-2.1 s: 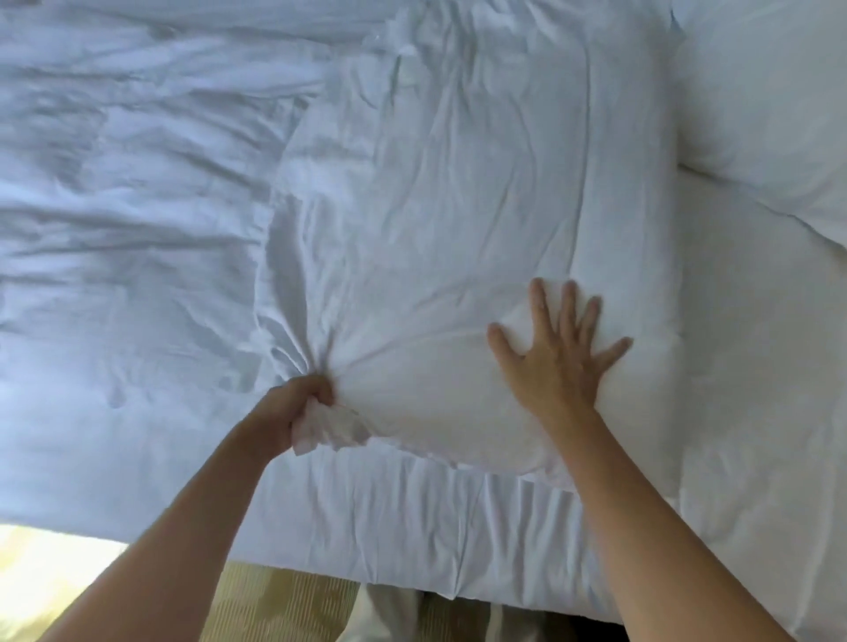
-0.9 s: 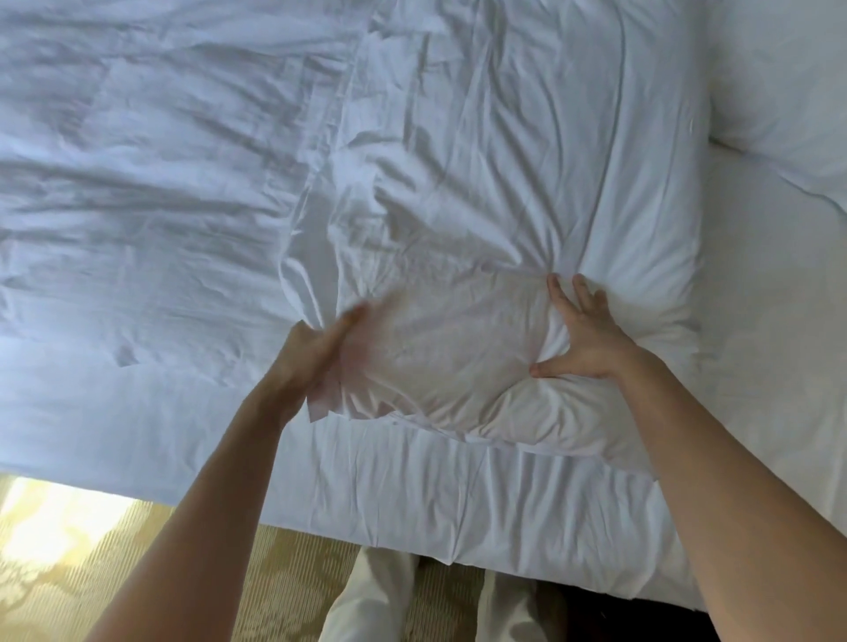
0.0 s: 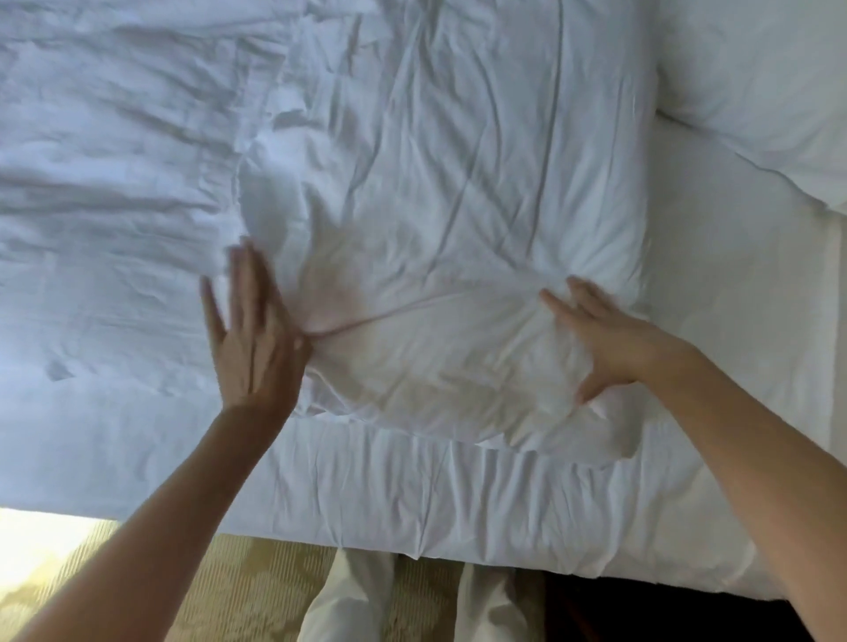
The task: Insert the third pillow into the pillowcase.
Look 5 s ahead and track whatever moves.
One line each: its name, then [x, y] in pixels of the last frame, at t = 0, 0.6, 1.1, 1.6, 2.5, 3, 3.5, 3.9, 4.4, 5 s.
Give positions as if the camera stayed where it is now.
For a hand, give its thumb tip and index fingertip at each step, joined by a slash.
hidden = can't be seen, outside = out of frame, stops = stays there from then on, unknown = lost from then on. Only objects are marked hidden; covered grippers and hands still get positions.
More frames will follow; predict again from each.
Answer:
white duvet: [344, 225] [366, 229] [398, 203] [423, 158] [424, 143] [402, 195] [377, 233] [363, 227] [308, 225] [160, 211]
left hand: [303, 328]/[253, 256] [355, 328]/[378, 278] [413, 257]/[447, 143] [481, 98]/[474, 60] [451, 93]/[432, 51] [422, 129]/[407, 104] [360, 274]/[337, 244] [352, 317]/[323, 275] [346, 325]/[324, 276] [164, 331]/[145, 280]
right hand: [572, 407]/[548, 282] [557, 392]/[532, 275] [564, 254]/[575, 138] [567, 112]/[602, 84] [526, 133]/[546, 34] [537, 135]/[557, 104] [534, 268]/[561, 233] [528, 305]/[560, 265] [502, 315]/[534, 285] [217, 296]/[265, 253]

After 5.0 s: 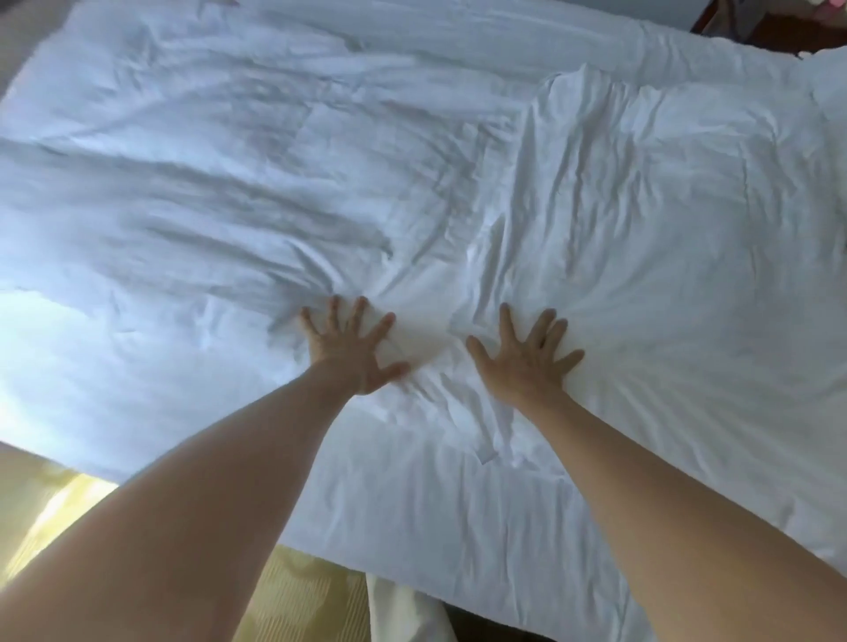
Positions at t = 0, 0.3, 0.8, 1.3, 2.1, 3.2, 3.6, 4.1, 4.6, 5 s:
white duvet: [437, 252] [373, 205] [300, 170] [210, 170] [156, 160] [392, 188] [538, 225] [556, 264] [521, 255] [497, 252]
left hand: [410, 359]/[391, 309] [335, 305]/[306, 254] [238, 290]/[221, 245] [50, 243]/[3, 263] outside [291, 256]/[305, 262] [433, 362]/[454, 364] [448, 411]/[473, 409] [381, 308]/[392, 230] [336, 319]/[379, 244]
right hand: [471, 336]/[508, 304] [380, 284]/[424, 254] [239, 300]/[288, 236] [106, 264]/[163, 197] [68, 258]/[146, 213] [325, 192]/[372, 209] [495, 308]/[515, 338] [530, 347]/[534, 369] [496, 345]/[555, 348] [370, 286]/[425, 225]

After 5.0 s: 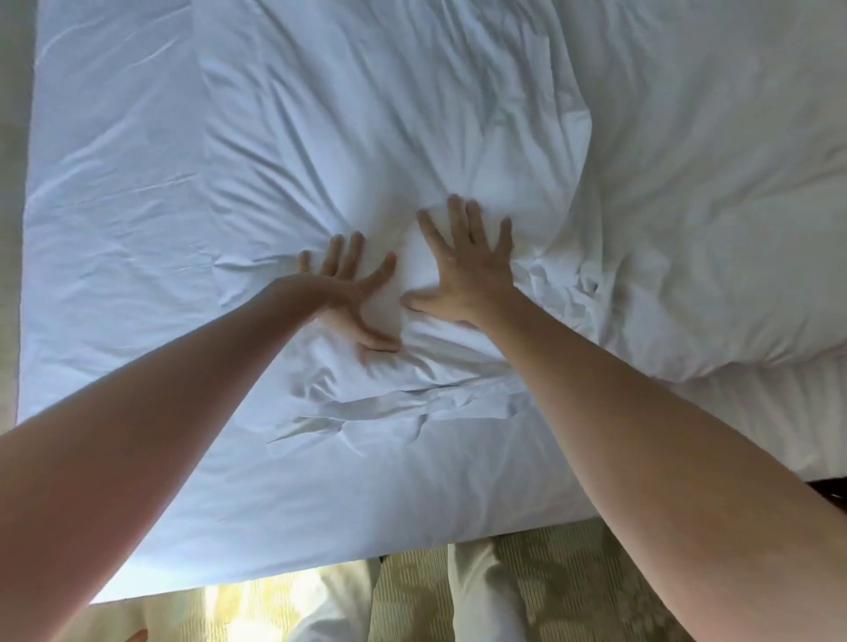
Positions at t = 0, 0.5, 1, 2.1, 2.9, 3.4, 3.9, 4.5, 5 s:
white duvet: [516, 199] [511, 201] [493, 177] [422, 121] [418, 137] [474, 168] [515, 170] [490, 169] [488, 168]
left hand: [397, 349]/[386, 248] [370, 388]/[381, 265] [355, 279]/[356, 212] [332, 18]/outside [361, 72]/[329, 34] [366, 177]/[333, 142] [347, 295]/[306, 243] [295, 296]/[229, 305] [283, 287]/[266, 328]
right hand: [405, 297]/[424, 206] [479, 352]/[463, 234] [457, 255]/[446, 190] [364, 6]/outside [361, 61]/[395, 17] [410, 165]/[424, 125] [493, 274]/[521, 224] [468, 274]/[513, 224] [468, 277]/[511, 230]

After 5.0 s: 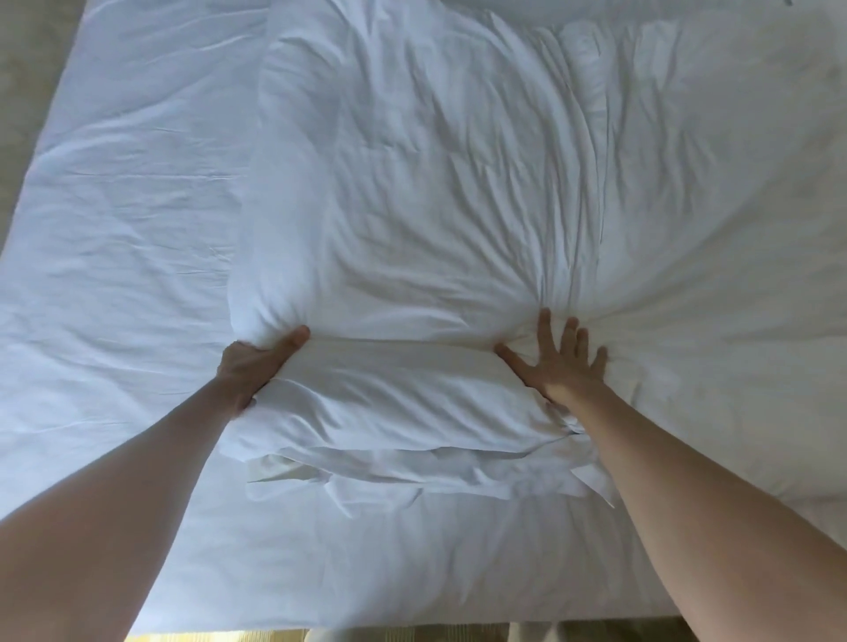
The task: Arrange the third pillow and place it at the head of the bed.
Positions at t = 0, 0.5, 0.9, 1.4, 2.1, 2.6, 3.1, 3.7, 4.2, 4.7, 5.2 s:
white duvet: [543, 252] [618, 252] outside outside [812, 226] [826, 219] [792, 223] [785, 222] outside outside outside
left hand: [312, 323]/[276, 355] [499, 223]/[410, 243] outside outside outside outside outside/[751, 319] [820, 384]/[748, 412] outside outside outside
right hand: [498, 349]/[545, 309] [639, 354]/[640, 315] outside outside outside outside outside outside outside outside outside

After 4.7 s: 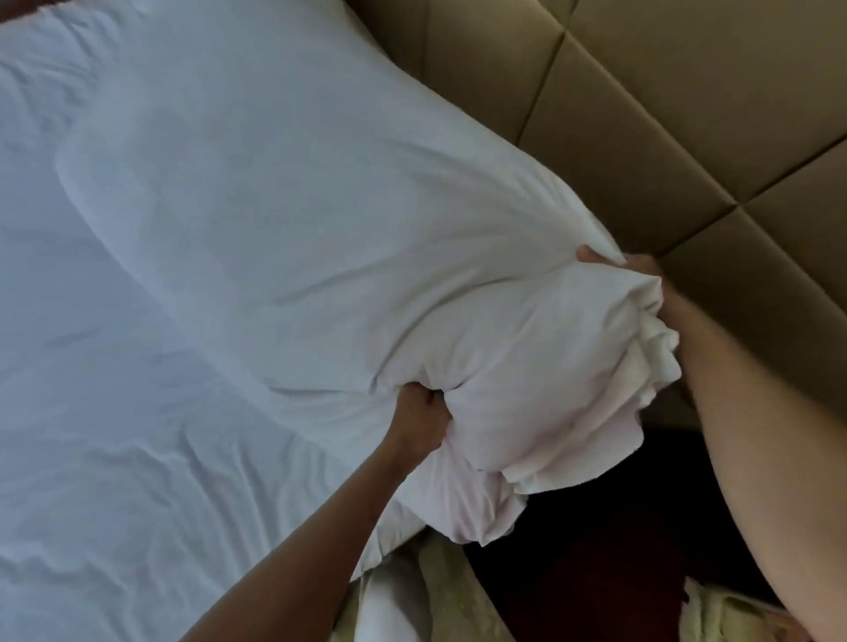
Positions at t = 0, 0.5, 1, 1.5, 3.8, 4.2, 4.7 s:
white duvet: [371, 238] [392, 251] [387, 267] [387, 267] [396, 231] [406, 236] [392, 237]
white pillow: [227, 46] [227, 46] [227, 46] [227, 46] outside outside outside
left hand: [433, 401]/[436, 406] [471, 396]/[464, 407] [320, 255]/[308, 266] [214, 182]/[197, 184] [264, 72]/[274, 93] [241, 65]/[198, 98] outside
right hand: [573, 246]/[589, 266] [655, 239]/[673, 258] [504, 139]/[516, 154] [371, 102]/[392, 83] [395, 96]/[452, 67] [404, 115]/[457, 81] [398, 116]/[446, 84]

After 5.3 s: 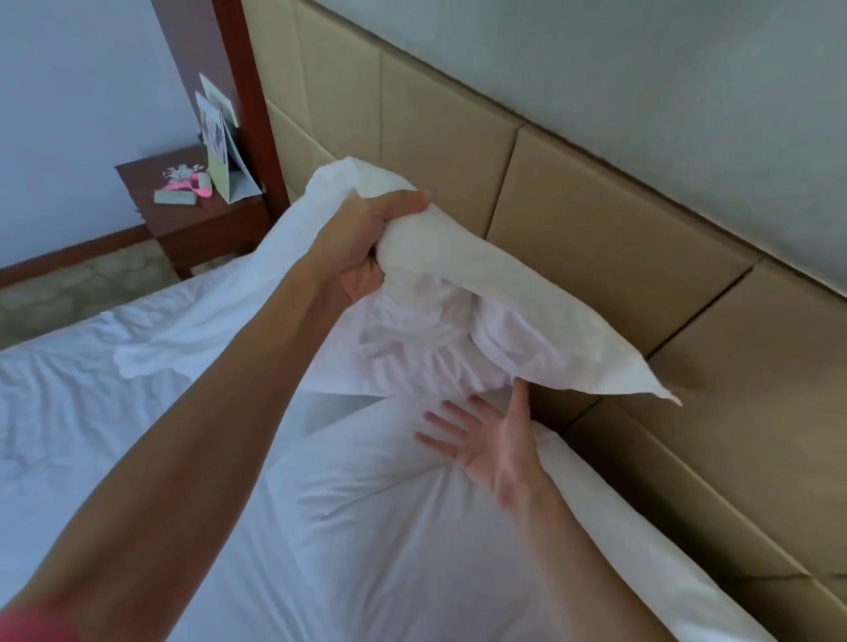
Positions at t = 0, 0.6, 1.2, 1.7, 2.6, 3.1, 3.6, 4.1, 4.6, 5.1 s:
white pillow: [384, 298] outside outside outside outside outside outside outside [663, 630] outside
left hand: [432, 205]/[431, 208] outside outside outside [520, 580]/[519, 541] [470, 596]/[384, 561] [585, 567]/[536, 509] [533, 595]/[532, 457] [522, 570]/[522, 457] outside/[529, 531]
right hand: [517, 370]/[463, 385] outside outside outside outside outside outside outside/[669, 588] outside/[639, 565] outside/[660, 625]

